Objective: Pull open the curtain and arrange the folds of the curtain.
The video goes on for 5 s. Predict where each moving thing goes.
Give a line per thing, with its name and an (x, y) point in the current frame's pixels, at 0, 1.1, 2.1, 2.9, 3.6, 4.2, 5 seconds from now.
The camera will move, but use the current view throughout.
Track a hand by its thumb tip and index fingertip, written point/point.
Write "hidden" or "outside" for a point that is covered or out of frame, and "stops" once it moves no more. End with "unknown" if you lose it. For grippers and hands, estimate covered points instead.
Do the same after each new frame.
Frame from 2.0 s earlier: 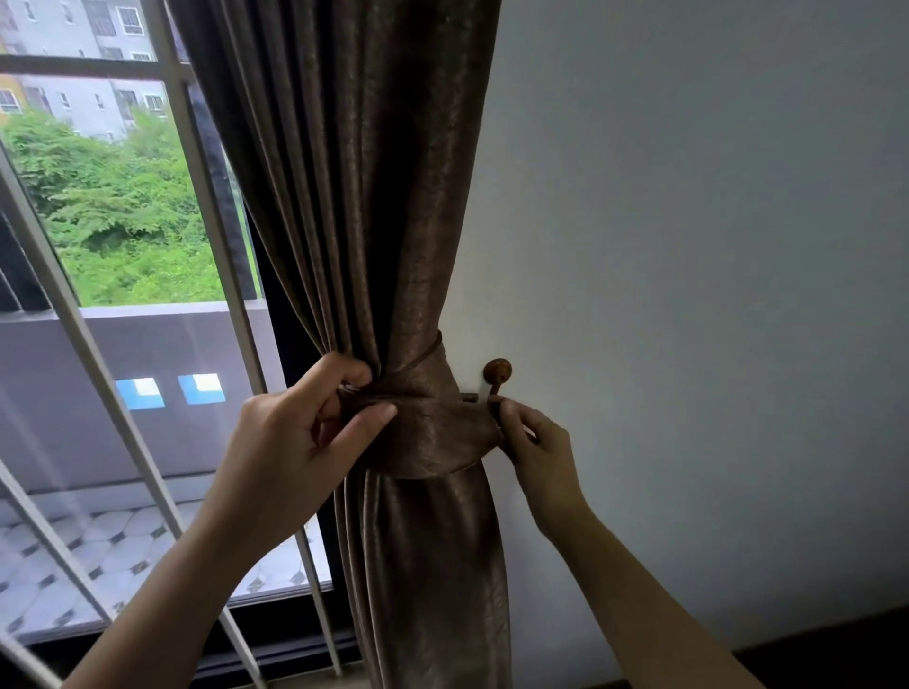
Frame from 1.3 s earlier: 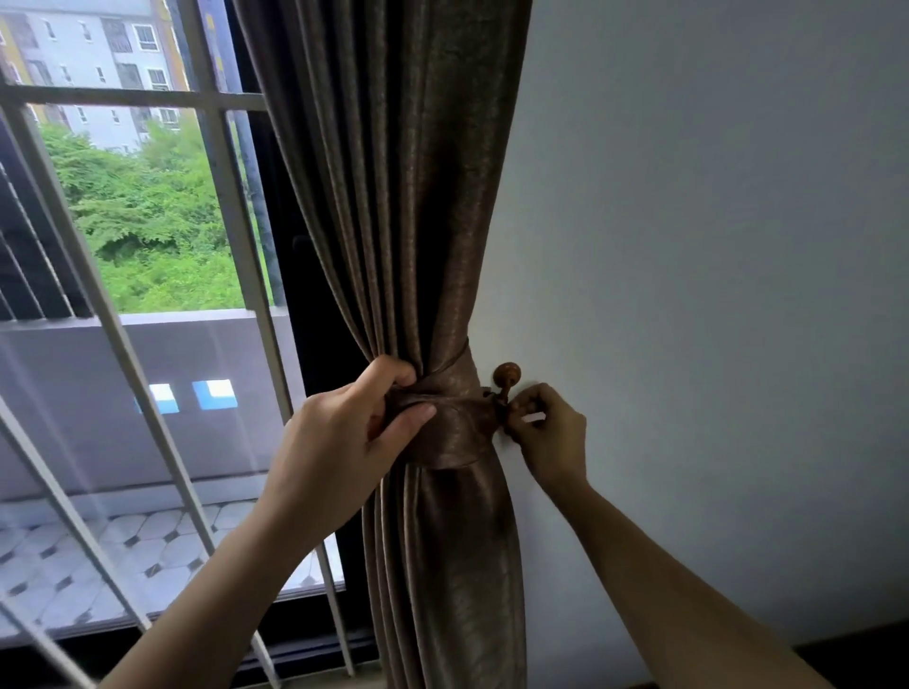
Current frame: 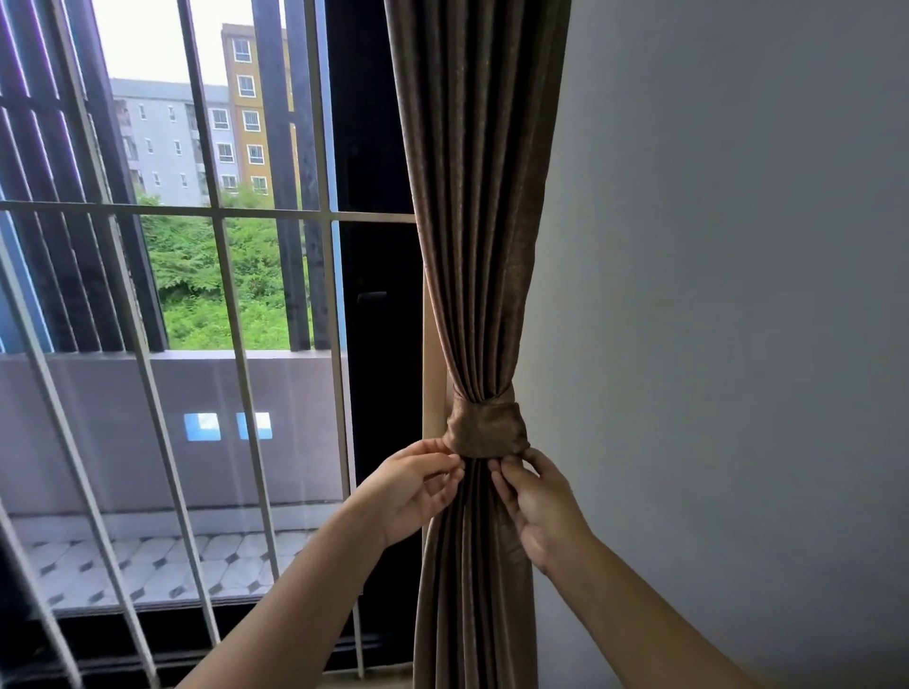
brown pleated curtain: (481, 313) (466, 333) (468, 334) (469, 331) (463, 334) (474, 334) (488, 336)
brown fabric tieback: (484, 428) (469, 438) stops
left hand: (456, 459)/(456, 450) (419, 499)/(425, 471) (412, 485)/(414, 490) (431, 507)/(418, 515) (443, 495)/(436, 486) (461, 506)/(452, 502) (465, 506)/(454, 488)
right hand: (499, 458)/(496, 448) (443, 493)/(439, 478) (449, 496)/(458, 505) (470, 500)/(472, 492) (461, 485)/(466, 484) (501, 500)/(503, 502) (521, 507)/(523, 501)

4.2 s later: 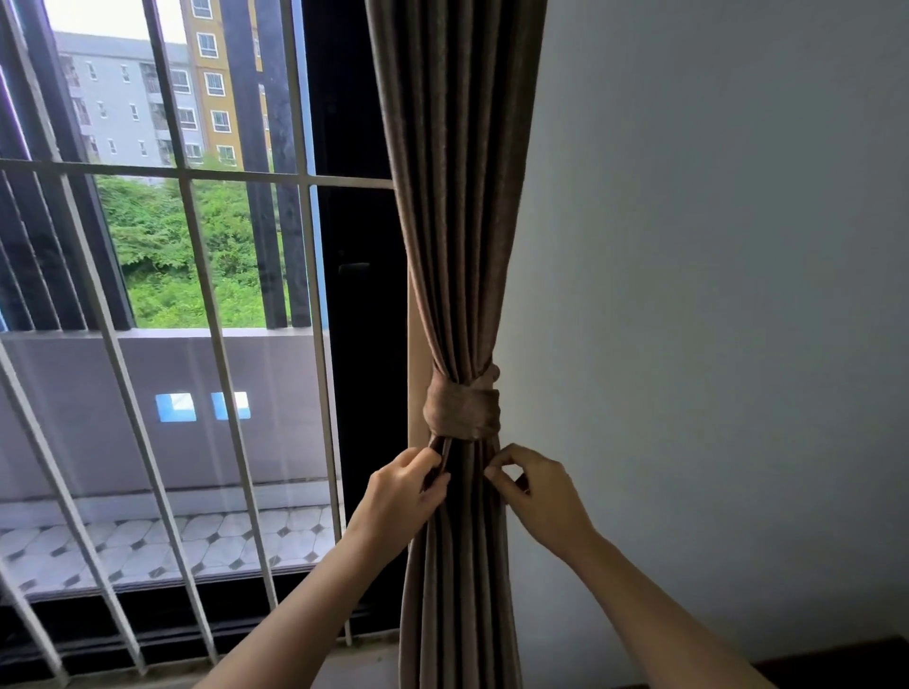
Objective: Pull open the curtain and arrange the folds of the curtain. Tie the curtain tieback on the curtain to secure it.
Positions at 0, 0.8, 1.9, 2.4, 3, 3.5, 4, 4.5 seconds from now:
brown pleated curtain: (459, 305) (473, 308) (457, 311) (458, 320) (453, 328) (453, 328) hidden hidden
brown fabric tieback: (462, 409) (462, 409) (458, 408) (461, 402) (446, 406) (422, 385) hidden hidden
left hand: (448, 477)/(439, 473) (451, 477)/(441, 459) (433, 363)/(436, 368) (423, 408)/(434, 431) (365, 384)/(384, 392) (43, 357)/(11, 347) outside unknown
right hand: (486, 470)/(489, 471) (506, 476)/(508, 470) (476, 385)/(479, 382) (496, 415)/(483, 445) (461, 399)/(457, 408) (121, 388)/(154, 338) outside unknown

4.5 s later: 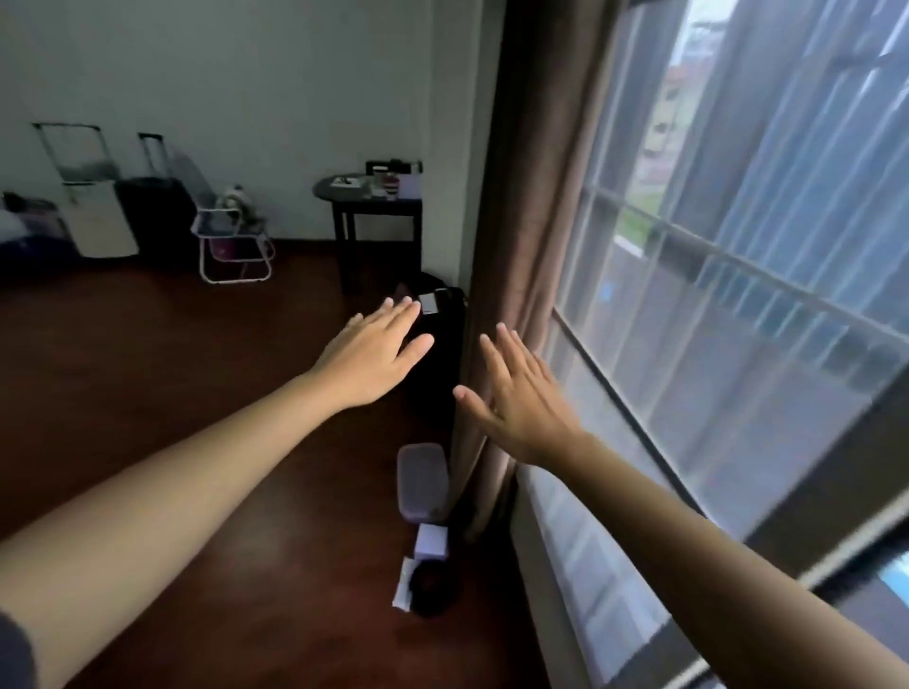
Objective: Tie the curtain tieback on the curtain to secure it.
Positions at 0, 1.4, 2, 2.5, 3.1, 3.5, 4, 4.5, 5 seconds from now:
brown pleated curtain: (528, 241) (528, 241) (528, 241) (550, 214) (543, 222) (553, 216) (547, 230) (554, 220) (552, 237)
left hand: (426, 337)/(414, 299) (379, 215)/(389, 205) (471, 199)/(486, 183) (497, 214)/(510, 211) (484, 218)/(501, 208) (489, 226)/(493, 233) (492, 229)/(491, 232) (504, 227)/(488, 221) (503, 230)/(492, 228)
right hand: (454, 387)/(485, 330) (401, 246)/(429, 234) (457, 236)/(484, 218) (466, 257)/(494, 244) (456, 279)/(481, 268) (454, 279)/(476, 267) (458, 282)/(480, 272) (506, 240)/(523, 224) (481, 272)/(499, 266)

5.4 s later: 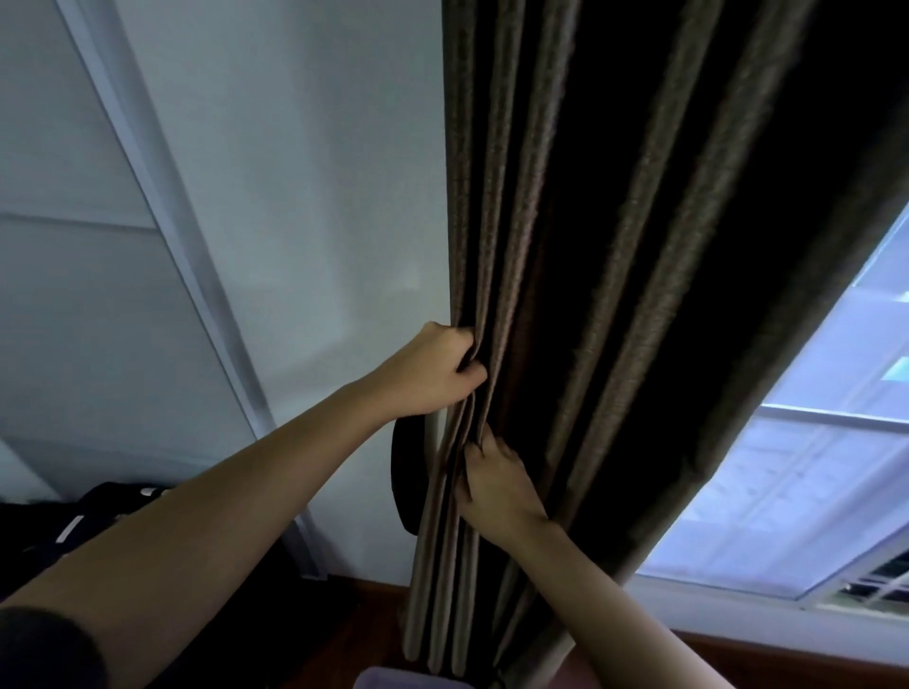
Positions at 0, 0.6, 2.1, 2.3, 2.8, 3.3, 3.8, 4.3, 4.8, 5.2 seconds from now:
brown pleated curtain: (589, 313) (561, 320) (587, 321) (577, 315) (574, 311) (586, 307) (584, 319) (541, 310) (541, 307) (541, 298)
left hand: (481, 362)/(465, 377) (480, 361)/(453, 381) (508, 362)/(479, 378) (503, 363)/(474, 379) (495, 363)/(473, 382) (511, 370)/(489, 392) (522, 361)/(496, 383) (525, 369)/(496, 394) stops
right hand: (457, 476)/(460, 441) (551, 358)/(578, 309) (508, 436)/(514, 405) (569, 350)/(645, 294) (523, 443)/(516, 421) (503, 467)/(497, 413) (530, 452)/(529, 390) (568, 444)/(554, 379) (531, 479)/(506, 408) (522, 445)/(510, 401)

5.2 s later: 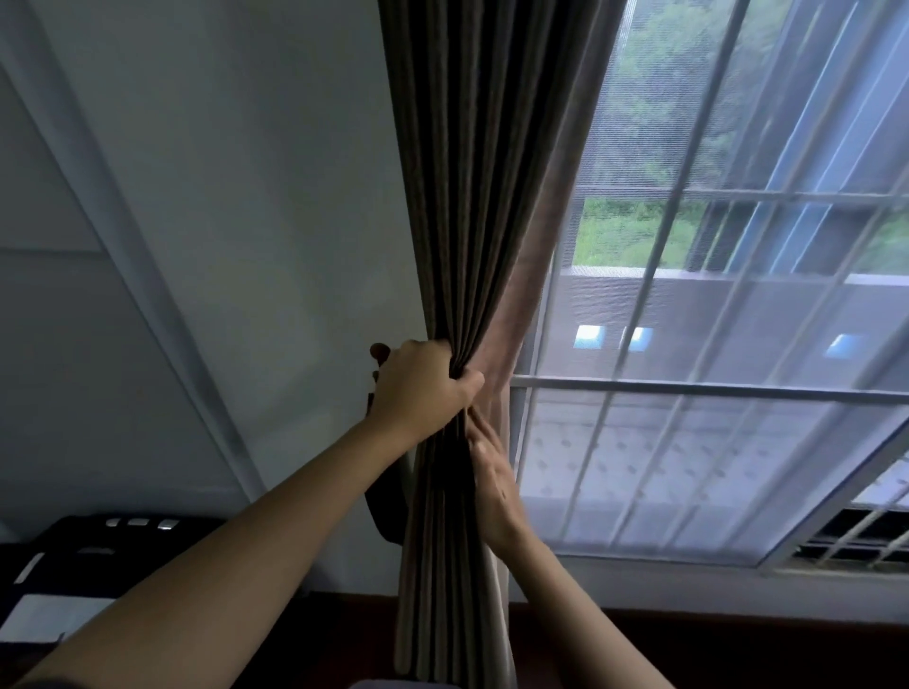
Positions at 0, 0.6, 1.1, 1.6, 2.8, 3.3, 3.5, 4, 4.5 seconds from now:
brown pleated curtain: (480, 298) (484, 274) (484, 273) (481, 270) (407, 286) (249, 254) (239, 253) (257, 261) (371, 259)
brown fabric tieback: (385, 503) (385, 503) (385, 503) (385, 503) (385, 503) (385, 503) (355, 442) (384, 446) (496, 413)
left hand: (472, 364)/(441, 384) (461, 378)/(447, 360) (440, 350)/(433, 336) (451, 347)/(442, 365) (451, 354)/(435, 328) (302, 300)/(282, 272) (289, 294)/(275, 271) (302, 295)/(288, 278) (418, 322)/(403, 297)
right hand: (471, 437)/(460, 397) (527, 311)/(483, 315) (531, 308)/(491, 303) (527, 358)/(491, 352) (423, 386)/(397, 376) (389, 415)/(400, 412) (366, 422)/(368, 430) (403, 432)/(412, 424) (509, 403)/(536, 420)

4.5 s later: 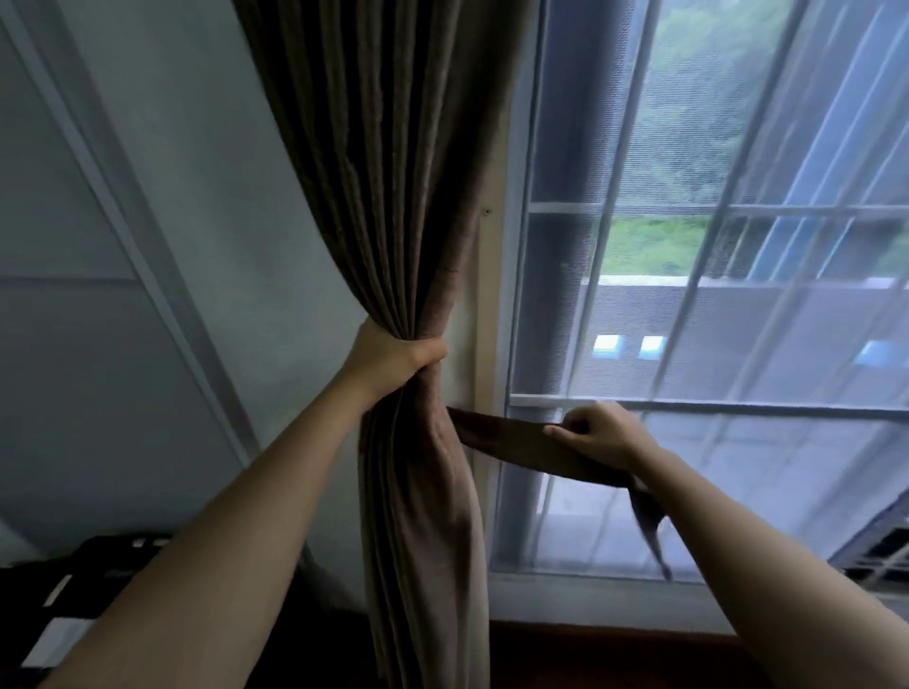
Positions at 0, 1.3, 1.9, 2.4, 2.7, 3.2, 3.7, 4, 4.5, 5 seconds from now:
brown pleated curtain: (405, 284) (535, 265) (510, 288) (510, 285) (524, 282) (520, 292) (512, 302) (515, 307) (514, 303) (513, 297)
brown fabric tieback: (547, 449) (529, 473) (504, 466) (492, 457) (485, 431) (531, 458) (520, 466) (527, 455) (513, 467) (515, 463)
left hand: (454, 348)/(436, 321) (560, 332)/(532, 316) (441, 409)/(456, 351) (478, 436)/(492, 421) (443, 387)/(446, 380) (485, 395)/(497, 383) (528, 456)/(523, 408) (534, 442)/(520, 405) (523, 458)/(521, 417) (524, 464)/(520, 416)
right hand: (543, 426)/(572, 444) (479, 408)/(527, 399) (500, 422)/(517, 406) (478, 414)/(501, 406) (496, 401)/(518, 387) (505, 457)/(512, 410) (570, 458)/(520, 419) (550, 428)/(542, 406) (536, 433)/(531, 378) (524, 433)/(529, 413)

